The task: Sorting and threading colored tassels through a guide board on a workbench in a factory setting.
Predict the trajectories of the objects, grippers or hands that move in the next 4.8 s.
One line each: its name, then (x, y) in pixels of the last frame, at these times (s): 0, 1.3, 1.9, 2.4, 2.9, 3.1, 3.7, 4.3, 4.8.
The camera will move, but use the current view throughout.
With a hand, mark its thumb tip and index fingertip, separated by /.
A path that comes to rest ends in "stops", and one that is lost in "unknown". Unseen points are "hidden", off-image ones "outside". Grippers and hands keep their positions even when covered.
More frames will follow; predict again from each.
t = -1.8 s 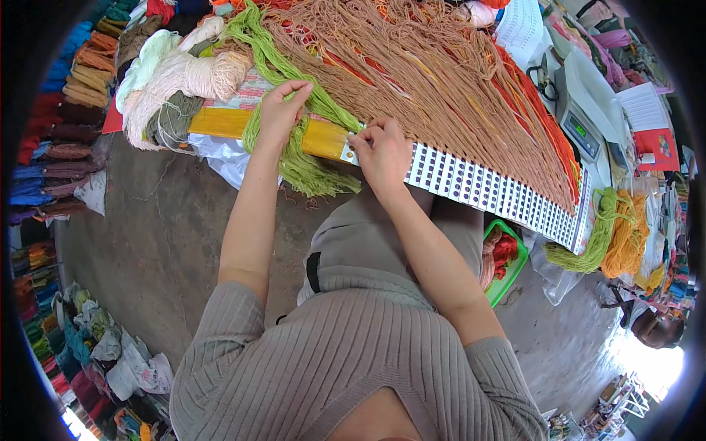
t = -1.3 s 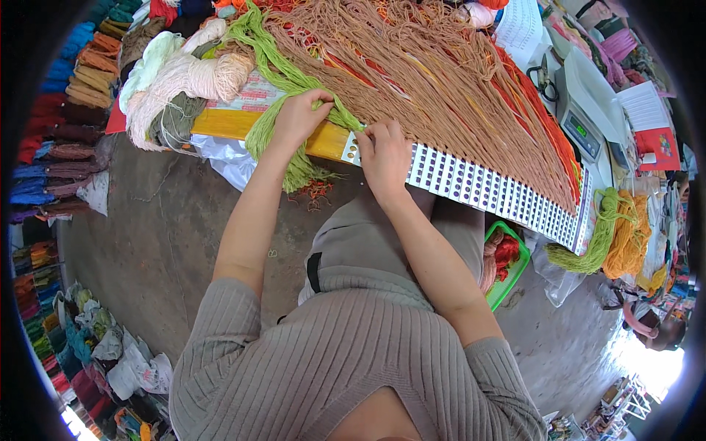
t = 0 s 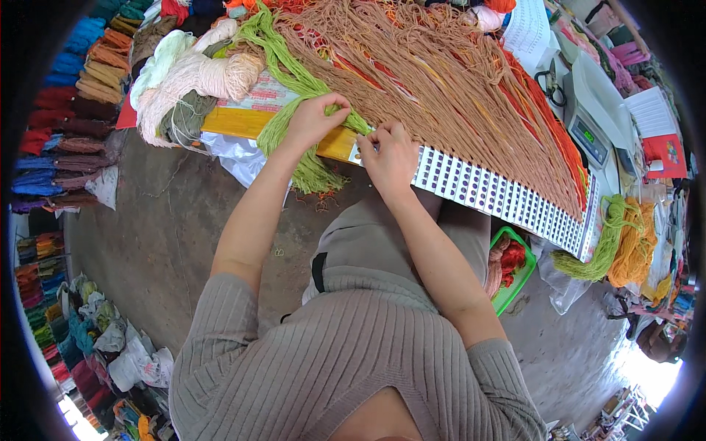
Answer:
green yarn bundle: (289, 149) (304, 152) (302, 153) (295, 152) (294, 152) (294, 152) (303, 156) (313, 159) (300, 158)
left hand: (343, 113)/(346, 104) (315, 83)/(314, 78) (306, 85)/(304, 76) (336, 109)/(338, 100) (336, 112)/(339, 103) (335, 112)/(340, 103) (317, 89)/(316, 88) (348, 122)/(350, 115) (324, 95)/(325, 88)
right hand: (361, 140)/(370, 143) (363, 144)/(379, 130) (361, 141)/(368, 142) (362, 140)/(369, 141) (361, 141)/(371, 141) (362, 140)/(371, 141) (365, 146)/(379, 129) stops

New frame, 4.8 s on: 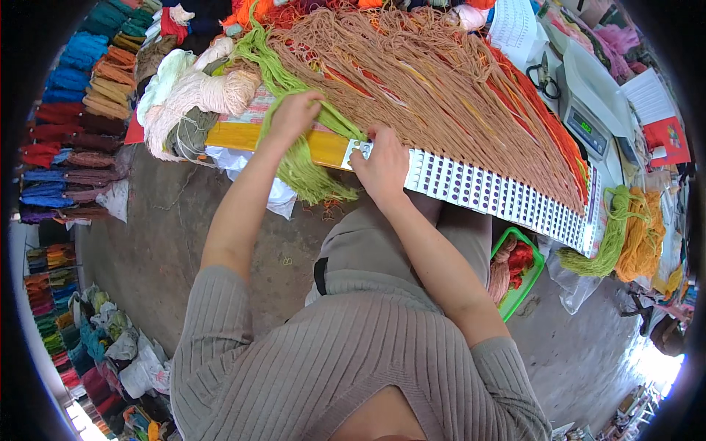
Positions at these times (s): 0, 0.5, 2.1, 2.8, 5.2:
green yarn bundle: (300, 168) (278, 164) (264, 202) (351, 184) (345, 178)
white perforated guide board: (479, 189) (482, 191) (456, 185) (485, 194) (487, 197)
green yarn tassel: hidden hidden (552, 111) (483, 172) (467, 172)
left hand: (320, 106)/(321, 99) (230, 139)/(253, 114) (307, 133)/(330, 131) (381, 153)/(380, 151) (371, 148)/(375, 143)
right hand: (362, 152)/(374, 133) (366, 148)/(375, 135) (527, 99)/(520, 84) (393, 143)/(396, 144) (377, 153)/(387, 139)

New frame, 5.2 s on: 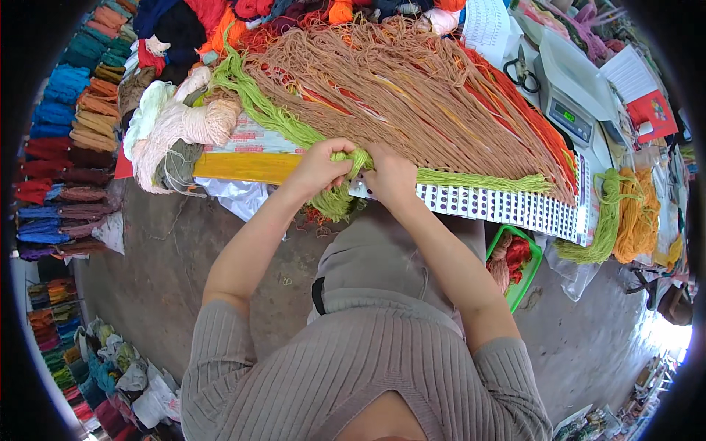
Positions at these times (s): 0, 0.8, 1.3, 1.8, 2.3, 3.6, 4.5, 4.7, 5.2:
green yarn bundle: (332, 198) (268, 189) (280, 184) (295, 197) (287, 180) (214, 157) (319, 178) stops
green yarn tassel: (452, 179) (278, 137) (287, 151) (282, 146) (277, 148) (283, 118) hidden hidden hidden
left hand: (354, 166)/(358, 161) (184, 138)/(198, 133) (351, 162)/(350, 149) (281, 150)/(280, 142) (333, 162)/(333, 155) (224, 68)/(223, 64) (275, 116)/(300, 111) (274, 122)/(298, 116) (267, 132)/(284, 131)
right hand: (361, 170)/(370, 154) (368, 166)/(372, 156) (373, 156)/(381, 154) (368, 158)/(374, 153) (352, 169)/(368, 153) (353, 168)/(368, 157) (358, 142)/(353, 153) (345, 157)/(343, 160) (332, 169)/(335, 164)

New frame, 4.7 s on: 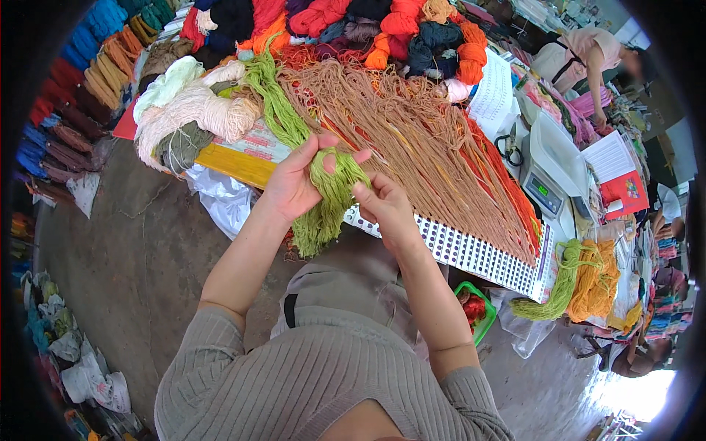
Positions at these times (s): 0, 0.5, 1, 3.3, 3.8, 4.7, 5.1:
green yarn bundle: (328, 198) (326, 199) (323, 202) (203, 233) (333, 223) (322, 231) (324, 222)
green yarn tassel: hidden hidden (354, 175) (513, 186) (460, 228) (458, 227) (451, 230)
left hand: (305, 135)/(330, 137) (296, 142)/(316, 145) (289, 147)/(305, 155) (258, 183)/(270, 181) (357, 196)/(363, 196) (365, 202)/(368, 205) (347, 185)/(346, 190)
right hand: (355, 184)/(351, 187) (342, 191)/(343, 188) (360, 186)/(355, 188) (498, 167)/(493, 150) (375, 203)/(377, 203) (371, 203)/(368, 202) (370, 206)/(378, 194)

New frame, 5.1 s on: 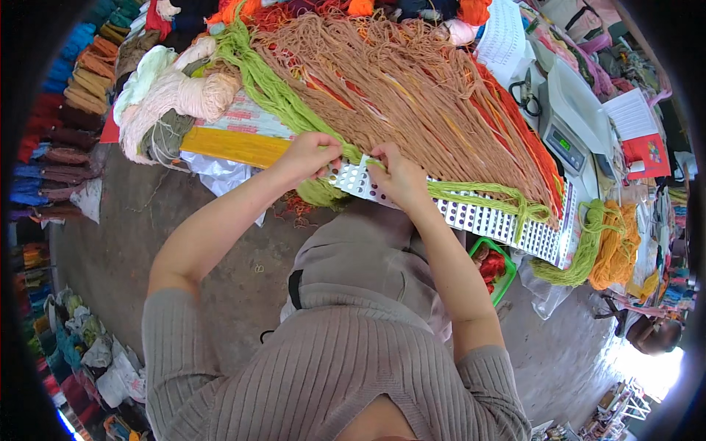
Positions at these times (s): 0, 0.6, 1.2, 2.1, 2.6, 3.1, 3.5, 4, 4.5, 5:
green yarn bundle: (320, 193) (303, 186) (316, 182) (317, 194) (329, 190) (332, 193) (296, 180) (319, 197) (330, 195) (317, 189)
green yarn tassel: (463, 191) (446, 193) (444, 191) (444, 192) (444, 190) (446, 191) (433, 190) (442, 191) (441, 190) (366, 162)
left hand: (341, 149)/(341, 154) (285, 123)/(301, 124) (325, 140)/(327, 144) (340, 155)/(345, 170) (350, 145)/(362, 149) (357, 152)/(357, 157) (275, 121)/(286, 124) (352, 170)/(368, 143) (358, 162)/(360, 161) (298, 136)/(303, 137)
right hand: (370, 168)/(378, 154) (366, 165)/(375, 155) (366, 168)/(371, 134) (367, 165)/(382, 137) (364, 167)/(365, 160) (363, 164)/(365, 163) (366, 168)/(374, 155) (380, 161)/(385, 147) (365, 168)/(373, 155) (361, 169)/(366, 157)

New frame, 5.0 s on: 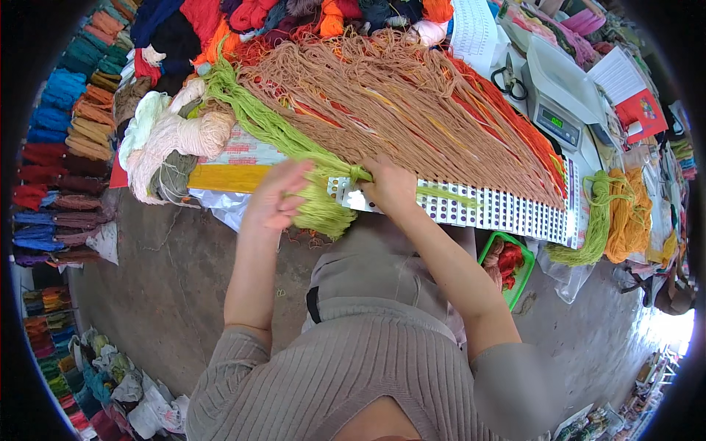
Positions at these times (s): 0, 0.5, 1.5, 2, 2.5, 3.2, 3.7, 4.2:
green yarn bundle: (320, 207) (277, 206) (282, 205) (274, 188) (304, 204) (239, 176) (243, 152) (310, 187)
green yarn tassel: (364, 174) (301, 160) (288, 154) (273, 155) (274, 157) (283, 132) hidden hidden
left hand: (295, 160)/(300, 160) (331, 169)/(327, 159) (279, 154)/(277, 147) (339, 166)/(340, 156) (336, 173)/(335, 167) (226, 85)/(230, 75) (229, 103)/(252, 92) (256, 143)/(312, 115)
right hand: (362, 181)/(364, 170) (388, 167)/(392, 165) (370, 172)/(376, 164) (342, 181)/(364, 162) (361, 185)/(373, 165) (362, 185)/(372, 169) (364, 179)/(375, 171) (325, 172)/(325, 174)

